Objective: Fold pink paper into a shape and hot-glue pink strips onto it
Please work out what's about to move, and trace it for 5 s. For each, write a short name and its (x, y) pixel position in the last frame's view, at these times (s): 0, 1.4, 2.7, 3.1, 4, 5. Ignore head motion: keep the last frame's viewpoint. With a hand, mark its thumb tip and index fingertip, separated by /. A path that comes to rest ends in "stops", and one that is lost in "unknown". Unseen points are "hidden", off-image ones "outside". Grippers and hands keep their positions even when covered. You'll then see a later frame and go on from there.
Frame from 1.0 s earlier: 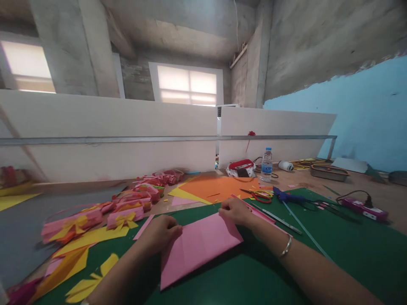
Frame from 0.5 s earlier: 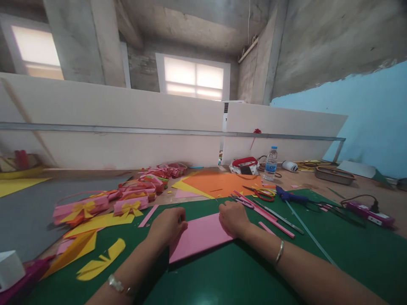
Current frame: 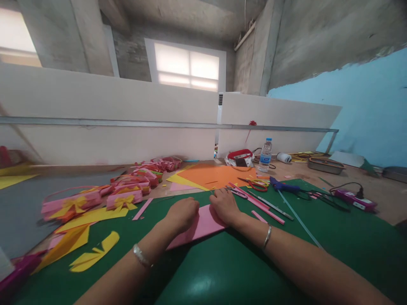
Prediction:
pink paper sheet: (201, 224) (205, 222) (199, 229) (193, 211) (192, 205) (199, 220)
left hand: (202, 216)/(202, 207) (204, 227)/(208, 213) (188, 221)/(187, 197) unknown
right hand: (214, 202)/(213, 204) (216, 200)/(214, 201) (212, 220)/(206, 203) (212, 194)/(208, 195) (210, 203)/(207, 197) (216, 217)/(212, 214)

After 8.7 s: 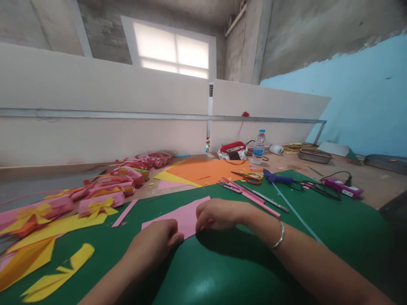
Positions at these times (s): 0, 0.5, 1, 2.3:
pink paper sheet: (184, 219) (184, 218) (186, 215) (175, 230)
left hand: (181, 234)/(173, 243) (186, 227)/(176, 244) (196, 226)/(189, 237) (130, 252)/(130, 255)

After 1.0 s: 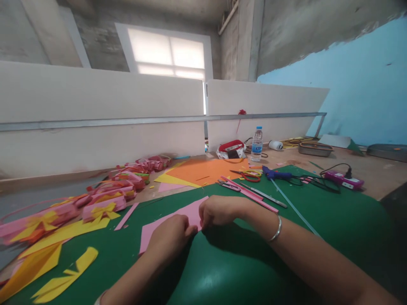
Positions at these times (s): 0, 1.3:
pink paper sheet: (184, 215) (174, 230)
left hand: (194, 226)/(188, 237) (130, 253)/(131, 257)

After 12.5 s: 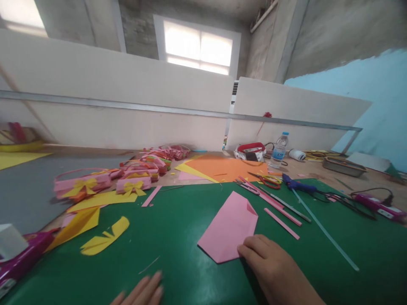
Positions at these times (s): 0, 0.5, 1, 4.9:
pink paper sheet: (230, 227) (225, 227) (206, 239) (200, 199)
right hand: (254, 257)/(237, 254) (248, 258)/(233, 255) (228, 269)/(223, 272) (225, 189)/(223, 184)

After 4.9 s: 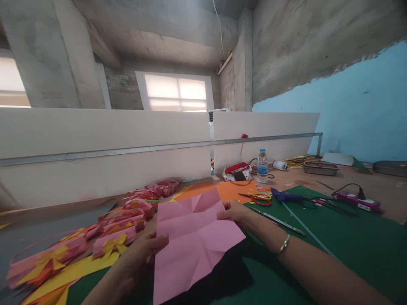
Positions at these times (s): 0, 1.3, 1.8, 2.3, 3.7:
pink paper sheet: (192, 241) (199, 201) (187, 236) (199, 241) (188, 265)
left hand: (178, 241)/(175, 231) (156, 216)/(170, 216) unknown
right hand: (217, 220)/(215, 215) (211, 212)/(212, 204) (217, 195)/(215, 208) (221, 224)/(219, 219) (209, 238)/(210, 236)

